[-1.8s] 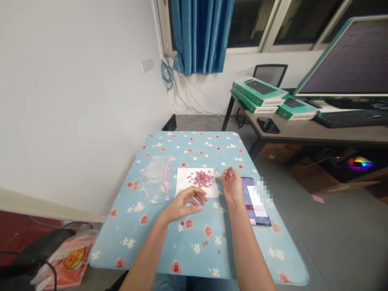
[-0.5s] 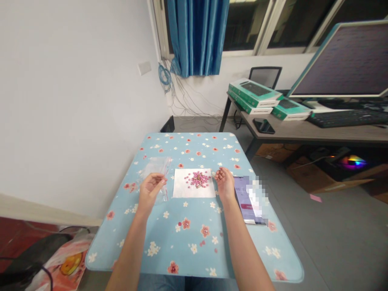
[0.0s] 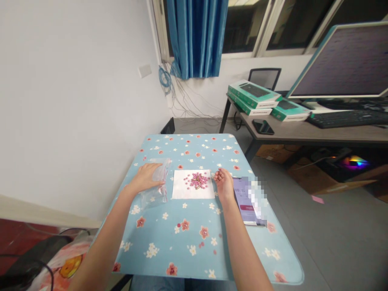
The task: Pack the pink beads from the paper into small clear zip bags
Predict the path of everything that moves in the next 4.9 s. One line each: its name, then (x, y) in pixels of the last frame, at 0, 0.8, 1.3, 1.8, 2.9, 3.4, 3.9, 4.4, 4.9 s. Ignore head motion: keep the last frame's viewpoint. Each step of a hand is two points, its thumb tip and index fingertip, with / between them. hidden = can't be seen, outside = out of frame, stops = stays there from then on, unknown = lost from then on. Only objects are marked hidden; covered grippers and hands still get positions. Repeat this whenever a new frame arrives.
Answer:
small clear zip bag: (159, 178) (177, 182) (182, 189) (184, 189) (186, 191) (181, 186) (182, 187) stops
left hand: (164, 182)/(163, 166) (187, 190)/(182, 170) (192, 197)/(186, 179) (194, 196)/(187, 180) (195, 199)/(191, 181) (191, 190)/(185, 179) (191, 191)/(186, 178) (193, 195)/(189, 180) (193, 195)/(188, 180)
right hand: (220, 170)/(221, 171) (217, 169)/(217, 171) (212, 179)/(210, 177) (210, 178)/(209, 178) (191, 189)/(188, 189) (211, 184)/(211, 185) (209, 186)/(207, 187) (192, 188)/(191, 188) (196, 187)/(195, 186)

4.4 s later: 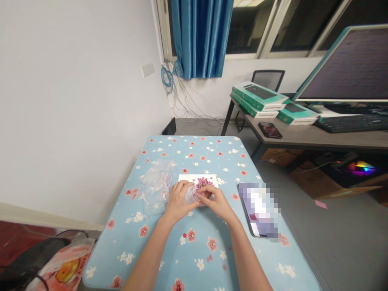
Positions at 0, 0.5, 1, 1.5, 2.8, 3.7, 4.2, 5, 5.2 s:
right hand: (198, 195)/(197, 195) (203, 193)/(201, 192) (213, 196)/(211, 193) (207, 193)/(206, 193) (211, 195)/(209, 195) (198, 196)/(199, 197) (217, 188)/(215, 186) (208, 189)/(209, 190) (198, 195)/(198, 194)

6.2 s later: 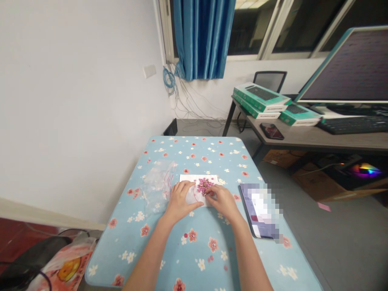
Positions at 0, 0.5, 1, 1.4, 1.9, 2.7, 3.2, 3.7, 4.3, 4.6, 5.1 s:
left hand: (200, 204)/(196, 185) (200, 204)/(196, 185) (201, 204)/(196, 184) (200, 203)/(196, 185) (200, 203)/(196, 185) (200, 204)/(195, 185) (199, 203)/(196, 185) (201, 202)/(196, 185) (183, 179)/(200, 188) (187, 181)/(198, 191) (190, 183)/(199, 194)
right hand: (209, 196)/(205, 195) (206, 197)/(203, 198) (207, 197)/(204, 197) (211, 195)/(207, 195) (208, 197)/(205, 197) (207, 197)/(205, 198) (198, 198)/(198, 199) (199, 194)/(197, 193) (201, 190)/(201, 190) (201, 190)/(202, 196) (200, 191)/(202, 199)

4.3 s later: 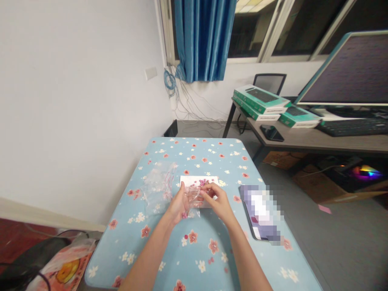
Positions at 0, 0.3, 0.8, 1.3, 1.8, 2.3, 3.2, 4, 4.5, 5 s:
small clear zip bag: (192, 202) (193, 202) (194, 202) (194, 204) (194, 205) (198, 203) (196, 206) (198, 188) (194, 166) (194, 169)
left hand: (184, 180)/(200, 189) (188, 182)/(198, 192) (190, 184)/(200, 195) (198, 192)/(200, 197) (201, 196)/(199, 200) (196, 190)/(201, 197) (200, 196)/(200, 200) (186, 186)/(190, 177) (188, 186)/(188, 181) (193, 190)/(193, 187)
right hand: (201, 191)/(201, 191) (202, 192)/(202, 197) (200, 192)/(202, 200) (201, 192)/(202, 198) (200, 194)/(202, 200) (205, 191)/(207, 197) (201, 195)/(201, 200) (209, 178)/(208, 185) (201, 153)/(201, 153) (219, 181)/(218, 178)

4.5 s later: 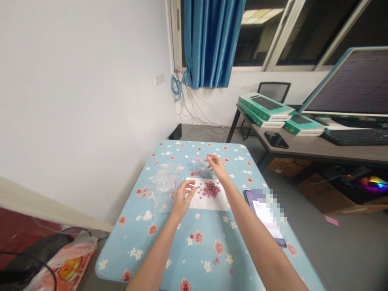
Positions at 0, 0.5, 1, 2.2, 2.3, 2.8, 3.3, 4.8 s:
small clear zip bag: hidden hidden (172, 185) (173, 194) (173, 194) (184, 192) (195, 193) (193, 195)
left hand: (195, 187)/(195, 183) (199, 191)/(200, 188) (190, 195)/(190, 189) (179, 204)/(180, 185) (180, 204)/(180, 185) (191, 197)/(189, 177) (199, 199)/(197, 179) (199, 202)/(197, 182)
right hand: (207, 156)/(207, 156) (224, 184)/(223, 181) (223, 184)/(221, 182) (209, 197)/(206, 195) (206, 199)/(204, 196) (203, 199)/(201, 198) (205, 195)/(205, 197) (201, 193)/(199, 192)

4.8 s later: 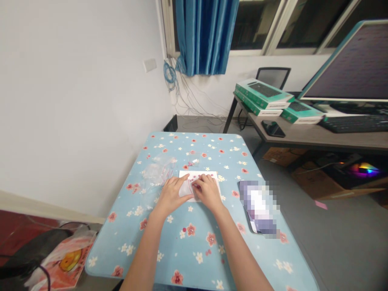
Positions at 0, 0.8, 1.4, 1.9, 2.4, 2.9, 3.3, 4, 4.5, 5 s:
right hand: (195, 186)/(193, 185) (195, 186)/(193, 185) (199, 188)/(197, 188) (198, 187)/(197, 188) (195, 187)/(193, 188) (203, 187)/(200, 187) (201, 187)/(199, 188) (200, 187)/(200, 188) (196, 187)/(196, 188) (215, 187)/(213, 188)

